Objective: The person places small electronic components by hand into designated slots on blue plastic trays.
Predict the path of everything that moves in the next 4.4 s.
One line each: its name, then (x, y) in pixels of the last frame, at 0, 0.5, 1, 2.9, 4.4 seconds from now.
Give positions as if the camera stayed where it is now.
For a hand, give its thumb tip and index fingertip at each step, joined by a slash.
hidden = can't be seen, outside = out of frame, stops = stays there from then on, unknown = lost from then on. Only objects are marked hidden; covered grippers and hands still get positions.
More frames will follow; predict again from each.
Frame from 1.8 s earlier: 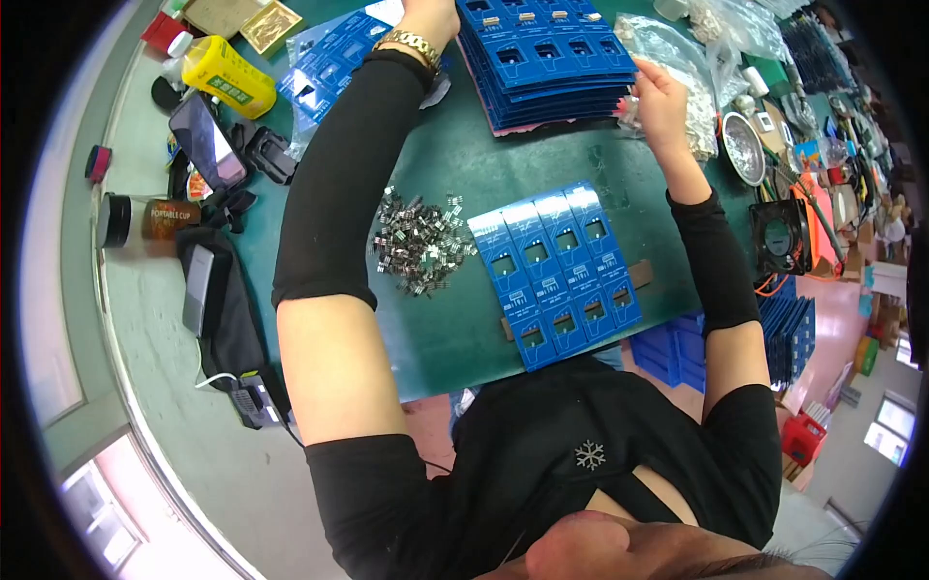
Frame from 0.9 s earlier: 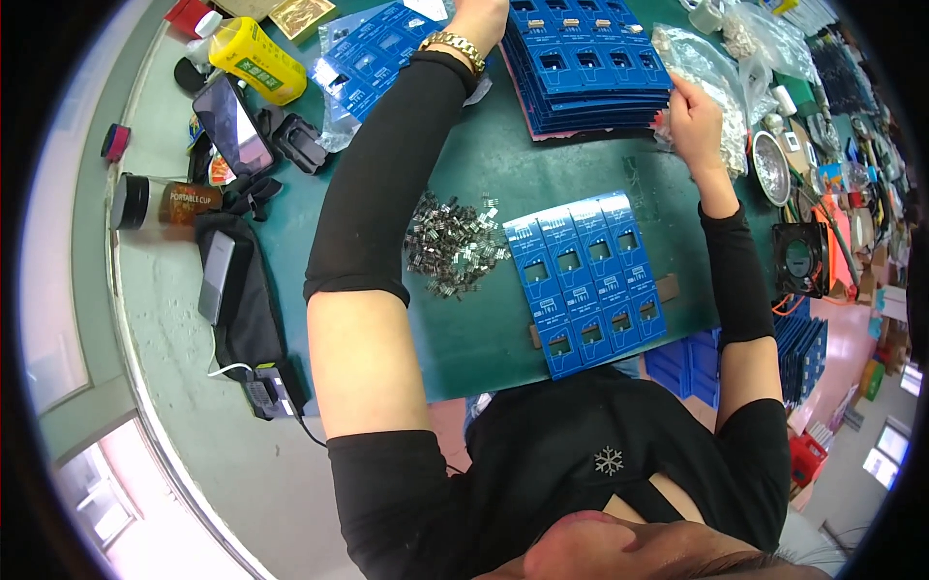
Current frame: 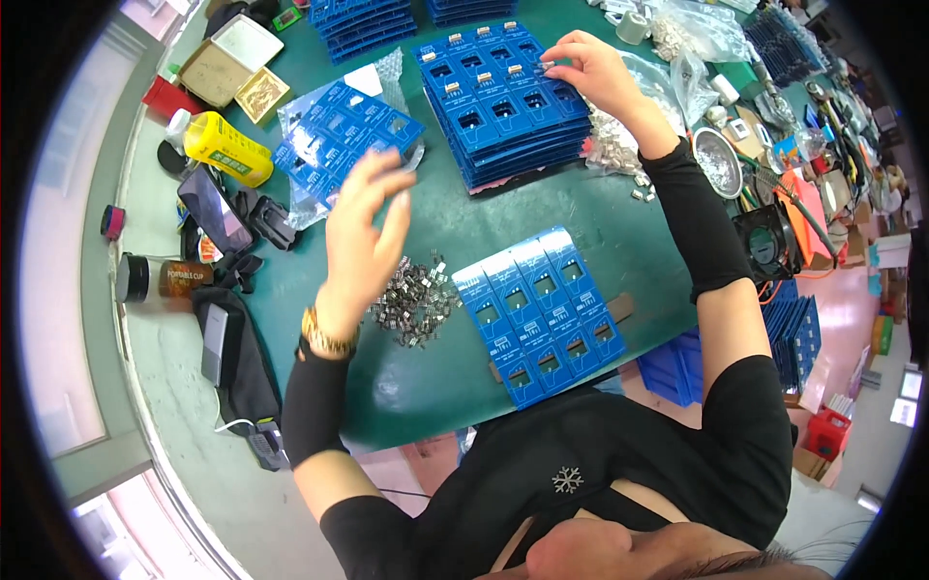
left hand: (403, 199)/(408, 181) (383, 279)/(393, 270) (379, 290)/(388, 282) (414, 296)/(419, 288) (416, 298)/(422, 291)
right hand: (551, 67)/(543, 57) (547, 70)/(542, 61) (542, 61)/(538, 56) (535, 60)/(536, 56) (547, 48)/(547, 49)

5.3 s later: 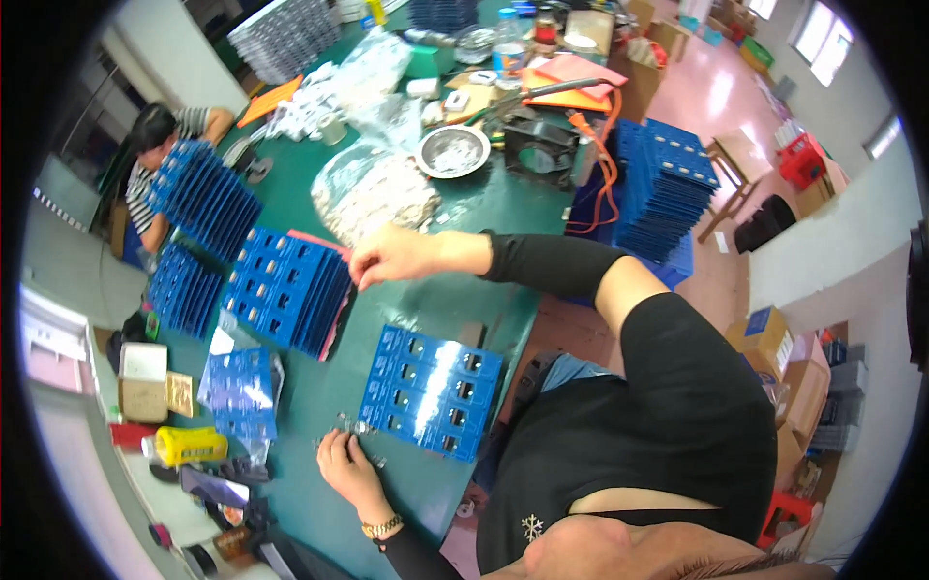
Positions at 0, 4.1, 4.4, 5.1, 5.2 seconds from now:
right hand: (365, 289)/(361, 284) (290, 239)/(289, 239) (293, 240)/(289, 241) (425, 254)/(420, 250) (425, 255)/(422, 252)

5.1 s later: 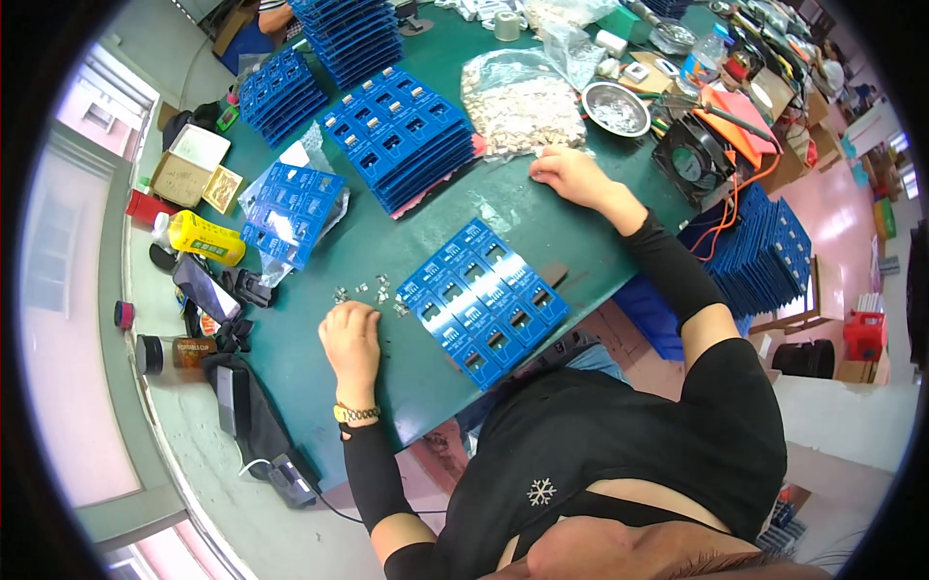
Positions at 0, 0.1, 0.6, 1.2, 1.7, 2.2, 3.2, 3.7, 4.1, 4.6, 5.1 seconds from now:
small white connector: hidden hidden (510, 213) (403, 281) (405, 291) (416, 278) stops
small white connector: hidden hidden hidden hidden hidden hidden hidden (533, 187) (529, 186) (515, 188) (461, 229)
left hand: (376, 317)/(371, 312) (369, 317)/(363, 315) (358, 308)/(356, 310) (318, 316)/(315, 319) (324, 315)/(323, 316) (399, 285)/(396, 284) (410, 299)/(407, 296) (399, 297)/(395, 290) (383, 288)/(378, 280) (387, 283)/(390, 278) (384, 253)/(380, 254)
right hand: (539, 180)/(536, 174) (538, 181)/(537, 177) (511, 209)/(507, 206) (408, 275)/(403, 271) (414, 281)/(410, 278) (426, 277)/(418, 271) (540, 183)/(536, 178) (539, 186)/(533, 179) (532, 187)/(531, 182) (522, 190)/(518, 183) (469, 227)/(464, 220)

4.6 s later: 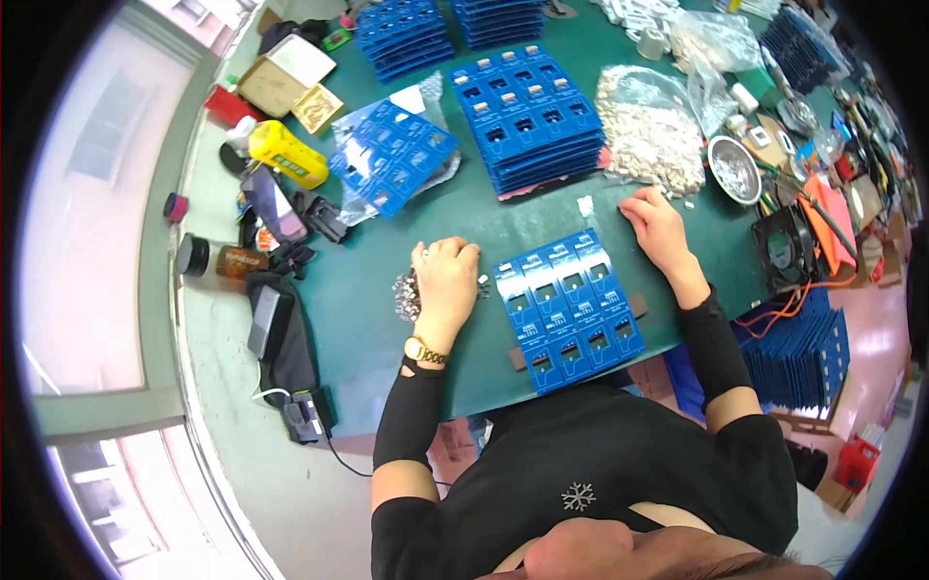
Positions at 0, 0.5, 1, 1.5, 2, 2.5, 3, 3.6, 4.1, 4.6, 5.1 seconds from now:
small white connector: (621, 207) (562, 233) (528, 254) (528, 255) hidden hidden hidden (531, 254) stops
small white connector: hidden hidden hidden hidden hidden (644, 209) (646, 215) (617, 213) (554, 242) stops
left hand: (470, 257)/(474, 253) (479, 229)/(475, 229) (493, 244)/(490, 241) (496, 249)/(493, 245) (519, 266)/(517, 263) (516, 266)/(513, 263) (514, 269)/(513, 261) (464, 246)/(459, 235) (460, 245)/(455, 241) (467, 242)/(465, 237) (489, 243)/(489, 238)
right hand: (627, 212)/(625, 204) (570, 232)/(568, 224) (533, 256)/(528, 252) (532, 257)/(528, 254) (644, 195)/(647, 181) (648, 209)/(647, 199) (650, 214)/(649, 208) (618, 217)/(616, 208) (557, 242)/(549, 238) stops

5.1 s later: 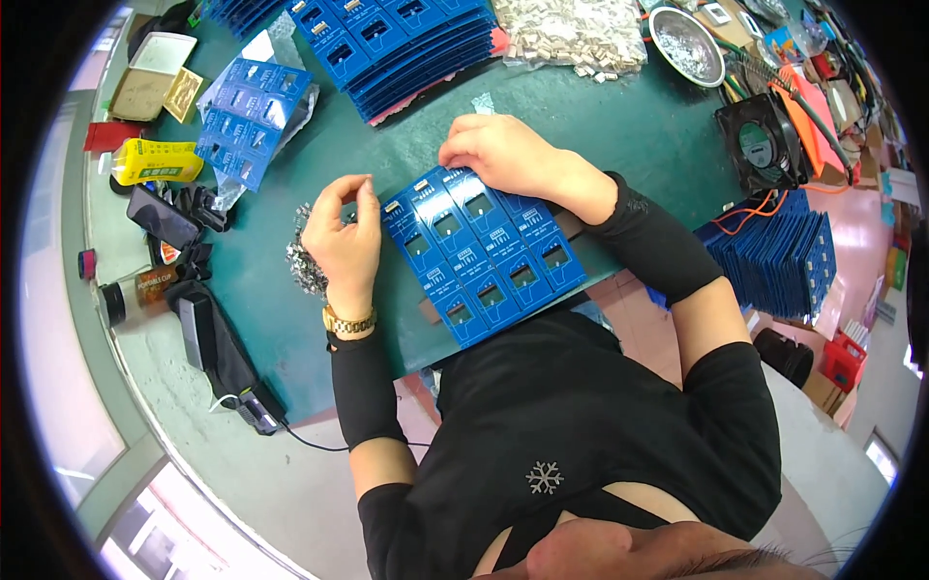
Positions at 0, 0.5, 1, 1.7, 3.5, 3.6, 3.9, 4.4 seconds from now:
small white connector: hidden hidden hidden hidden hidden hidden (521, 124) (505, 135)
left hand: (369, 184)/(366, 179) (423, 169)/(422, 164) (424, 180)/(422, 176) (427, 190)/(428, 188) (426, 179)/(426, 176) stops
right hand: (453, 164)/(445, 161) (458, 165)/(447, 168) (492, 121)/(479, 113) (566, 110)/(557, 94) (521, 117)/(518, 106) (521, 117)/(517, 107) (530, 127)/(523, 114) (511, 141)/(510, 129)

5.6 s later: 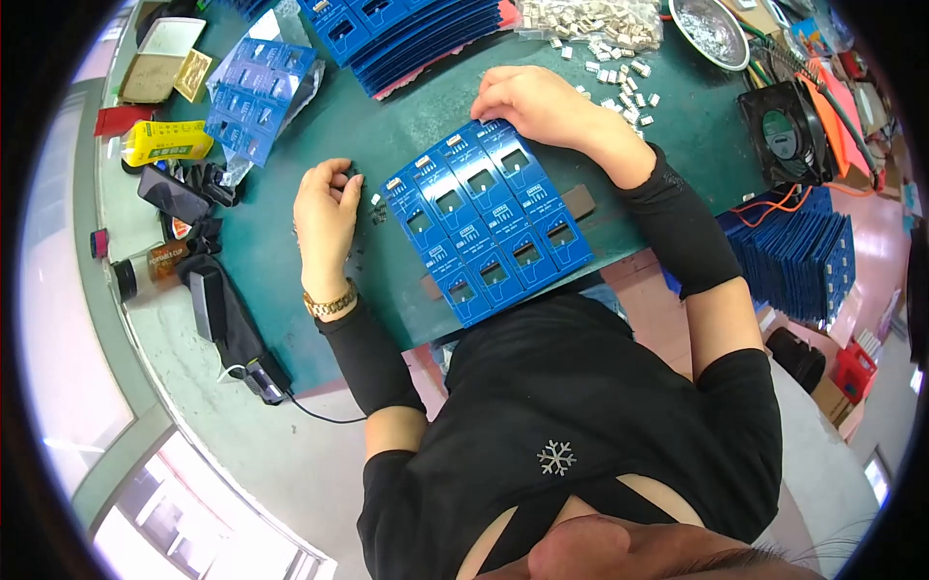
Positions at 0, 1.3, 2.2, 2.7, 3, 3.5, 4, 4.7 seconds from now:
left hand: (358, 180)/(346, 165) (402, 152)/(400, 149) (461, 123)/(468, 122) (452, 124)/(454, 121) (459, 133)/(460, 130) (471, 145)/(471, 141) (463, 138)/(462, 138) (469, 148)/(465, 145)
right hand: (486, 114)/(479, 111) (536, 65)/(545, 54) (535, 80)/(536, 68) (531, 78)/(532, 68) (528, 72)/(528, 68) (529, 78)/(529, 71) (530, 66)/(528, 63) (531, 97)/(527, 86)

